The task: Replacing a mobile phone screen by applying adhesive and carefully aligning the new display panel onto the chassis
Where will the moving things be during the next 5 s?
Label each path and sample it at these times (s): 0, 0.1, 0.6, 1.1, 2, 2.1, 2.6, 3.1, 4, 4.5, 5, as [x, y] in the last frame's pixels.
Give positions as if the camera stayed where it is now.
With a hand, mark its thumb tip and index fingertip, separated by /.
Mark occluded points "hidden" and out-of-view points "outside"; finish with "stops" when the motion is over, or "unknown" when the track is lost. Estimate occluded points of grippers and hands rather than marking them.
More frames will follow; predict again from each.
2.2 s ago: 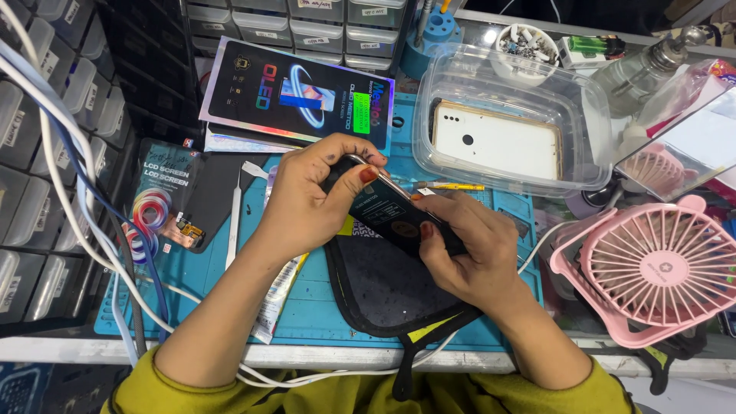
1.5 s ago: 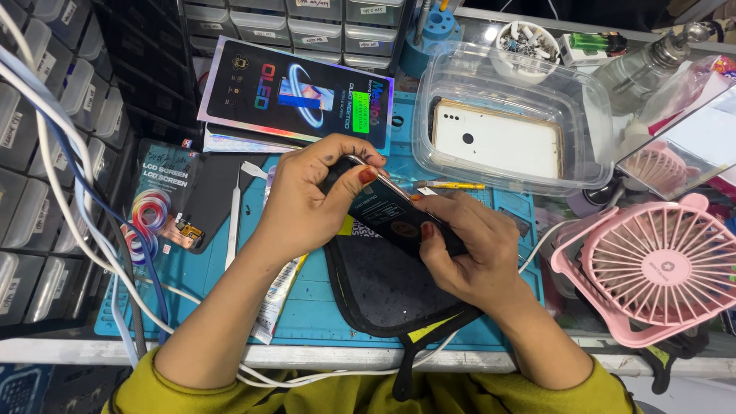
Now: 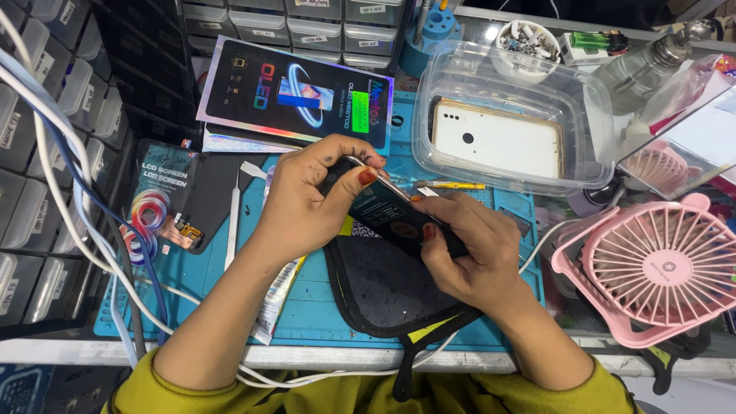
opened Samsung smartphone with orange battery: [393, 212] [393, 212] [393, 211] [393, 212] [393, 208] [390, 203] [364, 210] [367, 200] [246, 146] [287, 182] [315, 207]
left hand: [375, 165]/[383, 161] [376, 166]/[381, 161] [376, 166]/[381, 161] [375, 165]/[383, 161] [368, 160]/[378, 154] [363, 158]/[373, 146] [345, 163]/[364, 137] [316, 144]/[355, 110] [48, 93]/[157, 54] [105, 115]/[236, 60] [160, 116]/[305, 69]
right hand: [430, 219]/[412, 201] [431, 220]/[413, 201] [431, 221]/[413, 202] [431, 220]/[414, 203] [419, 234]/[406, 200] [419, 228]/[407, 199] [373, 261]/[380, 220] [365, 270]/[374, 224] [361, 267]/[353, 259] [368, 202]/[370, 195] [378, 160]/[387, 182]

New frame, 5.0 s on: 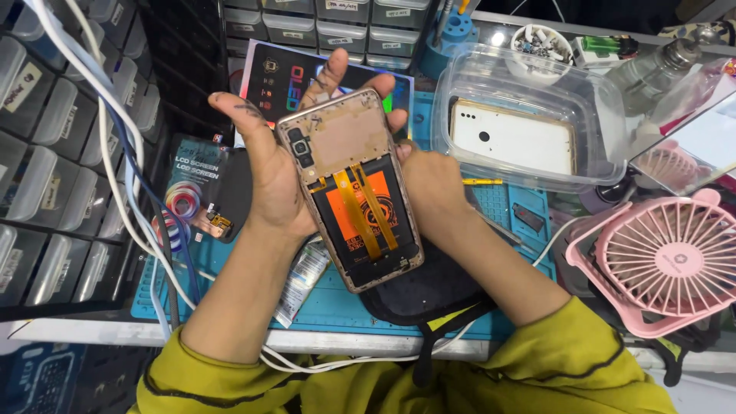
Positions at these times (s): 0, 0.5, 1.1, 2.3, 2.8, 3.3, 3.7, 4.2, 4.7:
opened Samsung smartphone with orange battery: [351, 190] [365, 188] [381, 196] [382, 201] stops
silver screwdriver with red cap: hidden [473, 171] [585, 107] [491, 155] [439, 177] [438, 177] [445, 179] [452, 193] [442, 210]
left hand: [218, 103]/[347, 62] [228, 113]/[363, 66] [281, 123]/[377, 90] [300, 117]/[391, 105] [306, 122]/[394, 104] stops
right hand: [396, 154]/[404, 176] [494, 178]/[485, 168] [584, 107]/[611, 91] [504, 145]/[529, 117] [465, 164]/[490, 147] [466, 166]/[494, 149] [467, 171]/[505, 159] [472, 192]/[523, 188] [470, 226]/[520, 220]

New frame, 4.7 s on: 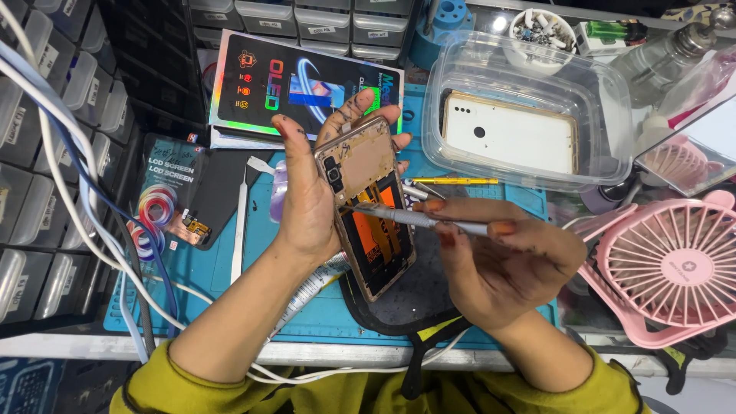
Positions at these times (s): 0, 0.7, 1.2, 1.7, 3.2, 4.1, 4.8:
opened Samsung smartphone with orange battery: [365, 208] [368, 207] [368, 210] [369, 210] [372, 209] [378, 213] [373, 192]
silver screwdriver with red cap: [423, 220] [428, 228] [430, 227] [431, 234] [439, 233] [463, 222] [434, 250]
left hand: [279, 122]/[372, 96] [285, 125]/[378, 96] [286, 130]/[381, 101] [280, 131]/[380, 101] [281, 136]/[381, 102] [329, 140]/[381, 103] [349, 129]/[358, 131]
right hand: [455, 237]/[507, 233] [421, 241]/[459, 243] [418, 243]/[511, 227] [423, 259]/[444, 245] [429, 244]/[446, 235] [449, 230]/[553, 210] [393, 235]/[398, 218]

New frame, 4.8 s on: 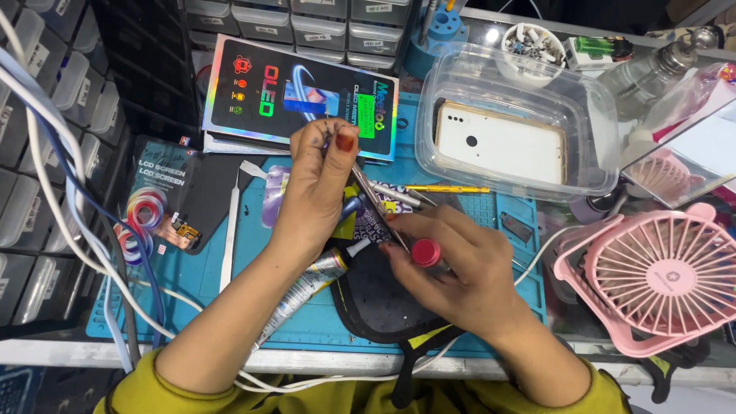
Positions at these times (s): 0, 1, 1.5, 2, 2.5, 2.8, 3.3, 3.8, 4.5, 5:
opened Samsung smartphone with orange battery: [370, 198] [373, 203] [371, 202] [373, 201] [373, 202] [373, 202] [373, 202] [373, 203] [374, 203] [381, 209]
left hand: [347, 136]/[356, 137] [378, 152]/[348, 156] [375, 150]/[346, 157] [375, 149]/[346, 158] [374, 150]/[347, 157] [373, 150]/[345, 157] [376, 152]/[347, 158] [375, 151]/[345, 158] [374, 152]/[346, 157] [379, 152]/[351, 153]
right hand: [390, 241]/[395, 225] [390, 244]/[400, 210] [392, 242]/[398, 209] [393, 241]/[398, 209] [392, 242]/[396, 208] [392, 242]/[396, 209] [390, 241]/[396, 208] [390, 242]/[395, 209] [391, 245]/[396, 212] [393, 245]/[417, 195]

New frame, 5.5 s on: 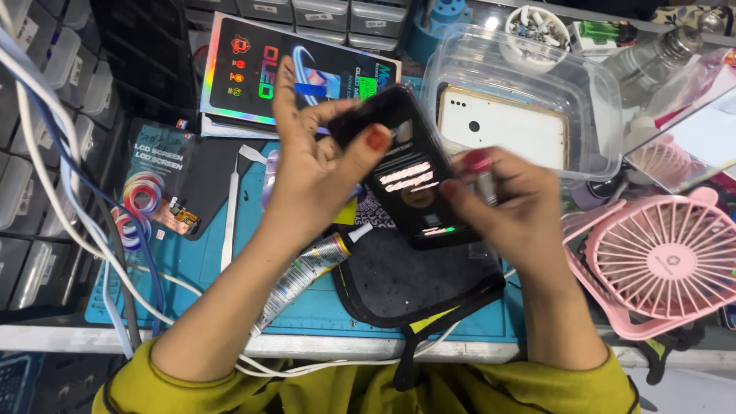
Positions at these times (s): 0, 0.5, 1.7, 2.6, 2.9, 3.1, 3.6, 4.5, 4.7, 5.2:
opened Samsung smartphone with orange battery: [407, 170] [477, 132] [447, 150] [450, 125] [452, 127] [445, 130] [434, 252] [418, 254] stops
silver screwdriver with red cap: [485, 186] [562, 174] [531, 177] [538, 180] [538, 181] [542, 188] [485, 327] [545, 165] [496, 170] [449, 218]
clear plastic container: [522, 106] [522, 106] [522, 106] [522, 106] [522, 106] [522, 106] [522, 106] [522, 106] [522, 106] [488, 103]
white phone case with gold rim: [503, 130] [503, 130] [503, 130] [503, 130] [503, 130] [503, 130] [503, 130] [503, 130] [503, 130] [478, 127]
left hand: [366, 128]/[281, 58] [348, 270]/[365, 206] [428, 220]/[430, 162] [412, 201]/[403, 148] [409, 198]/[401, 150] [424, 228]/[394, 130] [363, 216]/[361, 175] [380, 163]/[384, 155] [391, 160]/[372, 162] [384, 139]/[378, 96]
right hand: [453, 177]/[464, 163] [522, 147]/[521, 142] [488, 153]/[491, 161] [482, 166]/[499, 150] [480, 166]/[498, 153] [489, 166]/[511, 153] [460, 287]/[469, 294] [528, 172]/[517, 126] [505, 164]/[496, 151] [444, 189]/[436, 175]

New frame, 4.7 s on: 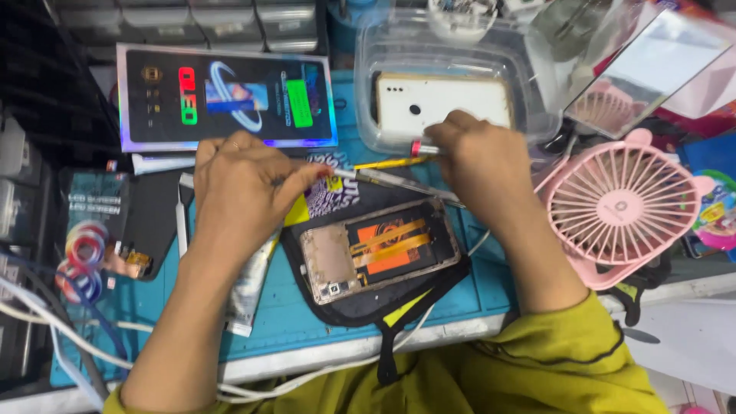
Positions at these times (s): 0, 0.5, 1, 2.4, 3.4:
silver screwdriver with red cap: [443, 151] [398, 210] [410, 185] [475, 129] [528, 108]
clear plastic container: [458, 83] [405, 88] [434, 82] [460, 85] [460, 85]
white phone case with gold rim: [443, 107] [401, 116] [415, 99] [427, 114] [472, 50]
left hand: [328, 162]/[313, 167] [315, 143]/[304, 100] [335, 137]/[312, 76] [354, 174]/[353, 133] [358, 176]/[355, 129]
right hand: [450, 143]/[440, 131] [388, 181]/[376, 169] [408, 173]/[387, 161] [471, 123]/[475, 107] [487, 87]/[517, 101]

